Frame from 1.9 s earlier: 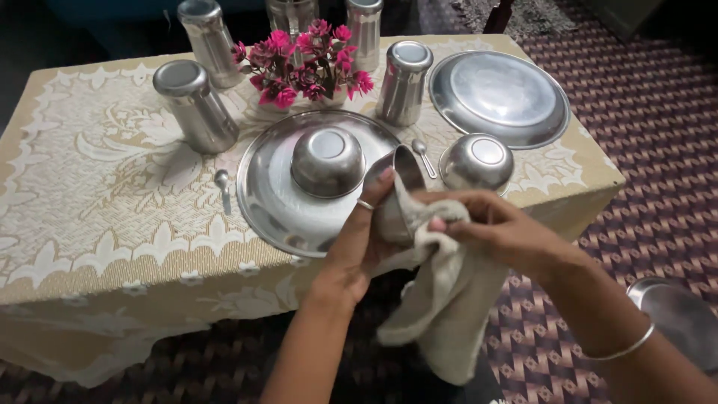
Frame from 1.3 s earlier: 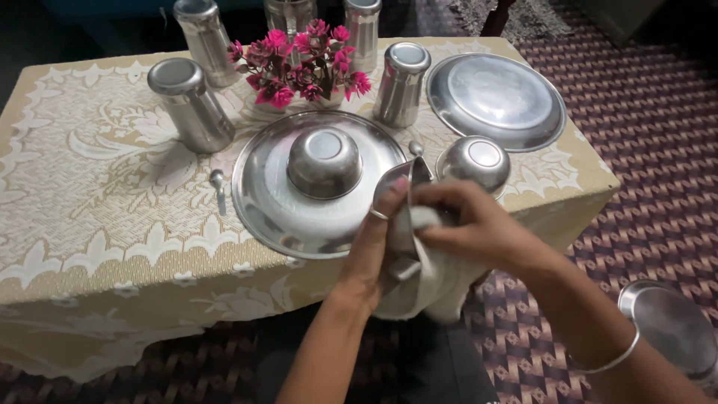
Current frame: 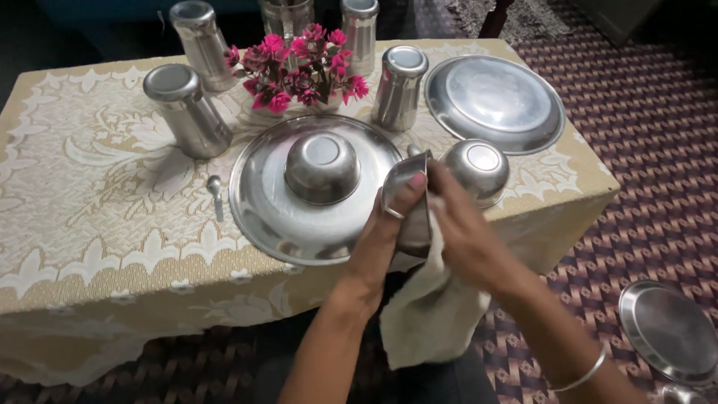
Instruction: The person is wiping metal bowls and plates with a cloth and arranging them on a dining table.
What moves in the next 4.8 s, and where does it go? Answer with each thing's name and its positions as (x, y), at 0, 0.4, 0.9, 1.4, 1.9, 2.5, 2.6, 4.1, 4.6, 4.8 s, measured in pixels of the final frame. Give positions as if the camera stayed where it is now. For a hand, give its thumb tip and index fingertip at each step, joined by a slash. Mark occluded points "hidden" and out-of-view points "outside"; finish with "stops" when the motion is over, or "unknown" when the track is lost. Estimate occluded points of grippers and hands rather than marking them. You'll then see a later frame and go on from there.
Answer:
small steel bowl: (406, 204) (408, 193) (412, 195) (428, 188) (425, 193) (435, 168) (438, 166) (458, 214) (469, 217) (474, 218)
off-white wiping cloth: (432, 301) (422, 247) (445, 251) (454, 224) (425, 204) (429, 186) (437, 167) (491, 239) (484, 264) (520, 253)
left hand: (412, 184)/(423, 173) (390, 168)/(412, 173) (365, 164)/(387, 184) (420, 187)/(441, 183) (412, 185)/(428, 174) (407, 191)/(420, 164) (418, 191)/(433, 151) (389, 138)/(429, 182) (452, 147)/(450, 221) (384, 149)/(459, 204)
right hand: (434, 199)/(435, 164) (404, 206)/(410, 214) (509, 129)/(487, 146) (476, 135)/(455, 146) (442, 190)/(448, 151) (431, 216)/(452, 164) (439, 209)/(451, 155) (489, 132)/(459, 145) (453, 173)/(448, 163) (486, 147)/(466, 165)

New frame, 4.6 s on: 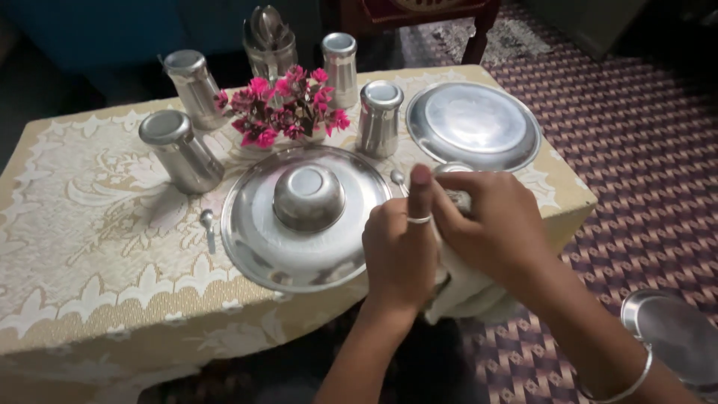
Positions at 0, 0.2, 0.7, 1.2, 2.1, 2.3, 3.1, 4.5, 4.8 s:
small steel bowl: (445, 239) (449, 239) (446, 214) (488, 180) (463, 22) (441, 39) (412, 68) (410, 65) (402, 76)
off-white wiping cloth: (467, 283) (496, 271) (467, 291) (500, 270) (526, 159) (514, 167) (508, 163) (509, 175) (507, 174)
left hand: (418, 174)/(428, 243) (357, 179)/(434, 226) (349, 207)/(401, 188) (420, 170)/(447, 168) (473, 59)/(418, 27) (452, 68)/(414, 28) (422, 95)/(389, 47) (405, 97)/(408, 52) (404, 85)/(411, 45)
right hand: (428, 196)/(425, 186) (454, 171)/(438, 187) (523, 224)/(482, 202) (554, 153)/(532, 166) (458, 74)/(476, 9) (449, 96)/(477, 41) (445, 102)/(464, 78) (451, 108)/(472, 90) (451, 104)/(473, 72)

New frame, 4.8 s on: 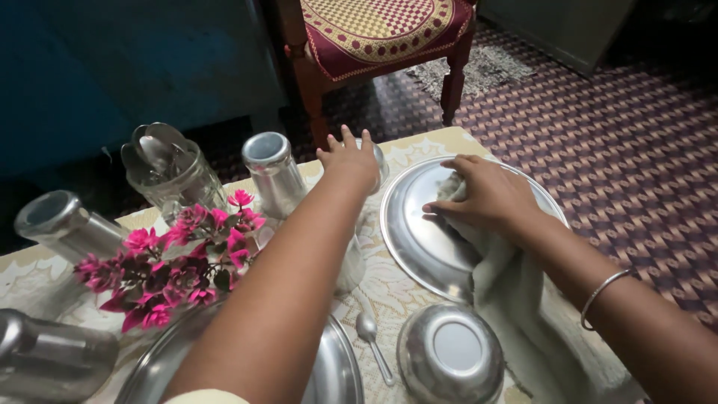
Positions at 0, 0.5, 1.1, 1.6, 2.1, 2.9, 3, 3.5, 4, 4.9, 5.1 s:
off-white wiping cloth: (522, 309) (561, 346) outside outside outside outside outside outside outside outside outside
left hand: (364, 180)/(364, 129) (415, 207)/(400, 130) (684, 316)/(627, 237) outside outside outside outside outside outside outside outside
right hand: (425, 216)/(446, 163) (458, 200)/(467, 171) (703, 150)/(698, 107) outside outside outside outside outside outside outside outside

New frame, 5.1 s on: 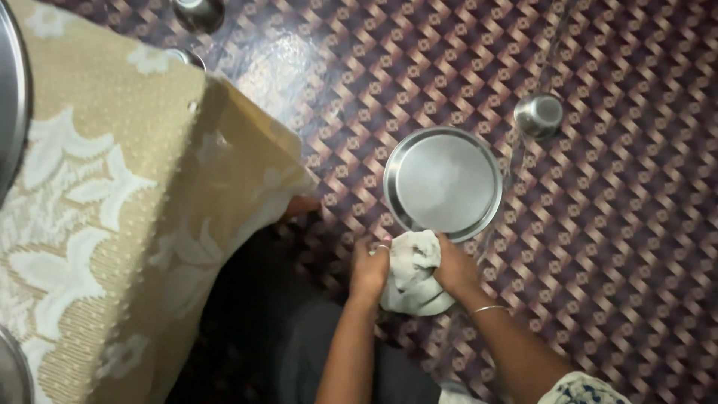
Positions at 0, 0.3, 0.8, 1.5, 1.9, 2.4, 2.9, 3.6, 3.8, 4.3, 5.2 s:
off-white wiping cloth: (413, 273) (424, 278) (428, 291) (434, 293) (441, 292) (445, 293) (457, 303) (457, 314) stops
round steel plate with raised rim: (443, 184) (440, 192) (444, 202) (450, 202) (452, 202) (454, 208) (470, 225) (467, 221) (465, 224) (455, 233) (436, 267)
left hand: (387, 239)/(373, 233) (391, 236)/(380, 227) (401, 251)/(396, 247) (408, 253)/(404, 248) (413, 254)/(407, 249) (412, 249)/(408, 245) (411, 253)/(409, 249) (409, 257)/(403, 252) (409, 255)/(404, 253) (408, 253)/(402, 255) (456, 283)/(407, 242)
right hand: (435, 263)/(434, 235) (434, 251)/(453, 238) (453, 237)/(451, 246) (466, 252)/(482, 273) (469, 250)/(475, 265) (476, 257)/(485, 277) (495, 253)/(501, 277) (489, 233)/(540, 242) (481, 237)/(541, 234) (476, 244)/(523, 207) (522, 214)/(521, 216)

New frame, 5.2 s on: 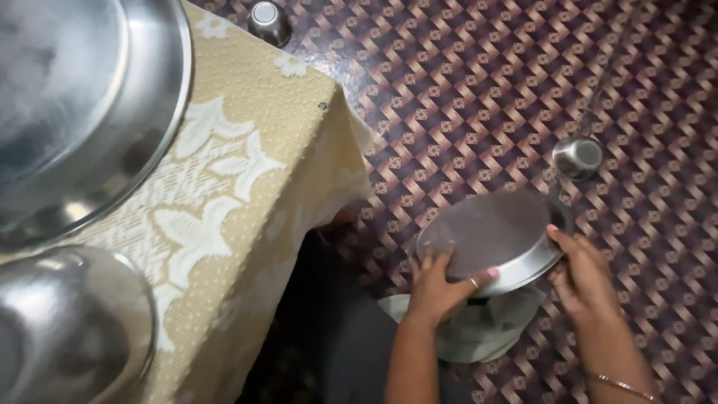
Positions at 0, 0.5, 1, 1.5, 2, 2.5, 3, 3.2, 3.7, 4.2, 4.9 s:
off-white wiping cloth: (480, 325) (480, 325) (492, 347) (479, 313) (617, 204) hidden hidden hidden hidden hidden hidden
round steel plate with raised rim: (491, 244) (453, 257) (442, 254) (451, 257) (485, 194) hidden hidden hidden hidden hidden hidden
left hand: (492, 278)/(446, 243) (433, 263)/(437, 248) (437, 260)/(441, 244) (418, 266)/(419, 250) (416, 190)/(396, 179) unknown
right hand: (552, 230)/(551, 232) (531, 257)/(510, 261) (487, 311)/(489, 310) (499, 299)/(514, 300) (555, 156)/(549, 113) unknown

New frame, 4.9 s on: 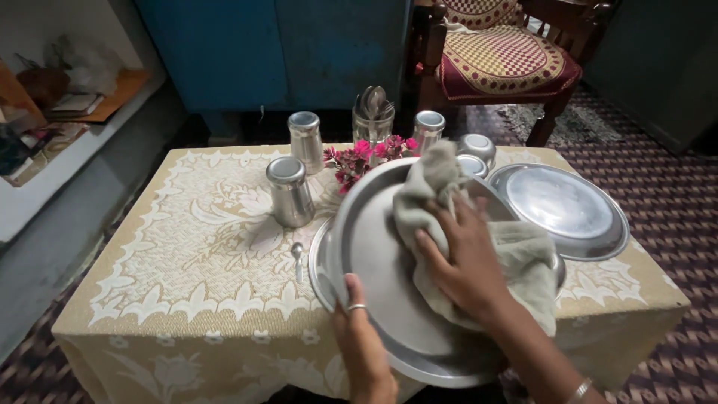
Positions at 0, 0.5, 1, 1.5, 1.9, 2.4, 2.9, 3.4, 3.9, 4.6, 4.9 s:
off-white wiping cloth: (471, 245) (473, 254) (455, 239) (454, 234) (436, 267) (432, 261) (443, 260) (452, 254) (470, 248) (476, 244) (476, 272)
round steel plate with raised rim: (435, 272) (432, 272) (418, 263) (418, 245) (414, 245) (416, 239) (435, 236) (449, 245) (461, 267) (474, 278) (477, 275)
left hand: (347, 277)/(361, 271) (343, 276)/(359, 270) (328, 275)/(343, 273) (329, 258)/(345, 251) (325, 259)/(338, 250) (331, 252)/(340, 245) (356, 250)/(363, 233) (363, 253)/(369, 237) (375, 258)/(384, 249) (391, 280)/(407, 274) (414, 269)/(418, 265)
right hand: (419, 244)/(427, 216) (430, 271)/(424, 232) (424, 262)/(412, 226) (424, 243)/(432, 209) (420, 294)/(400, 260) (392, 280)/(373, 243) (397, 265)/(385, 232) (398, 250)/(390, 213) (417, 226)/(423, 187) (413, 175)/(422, 148) (419, 171)/(414, 164)

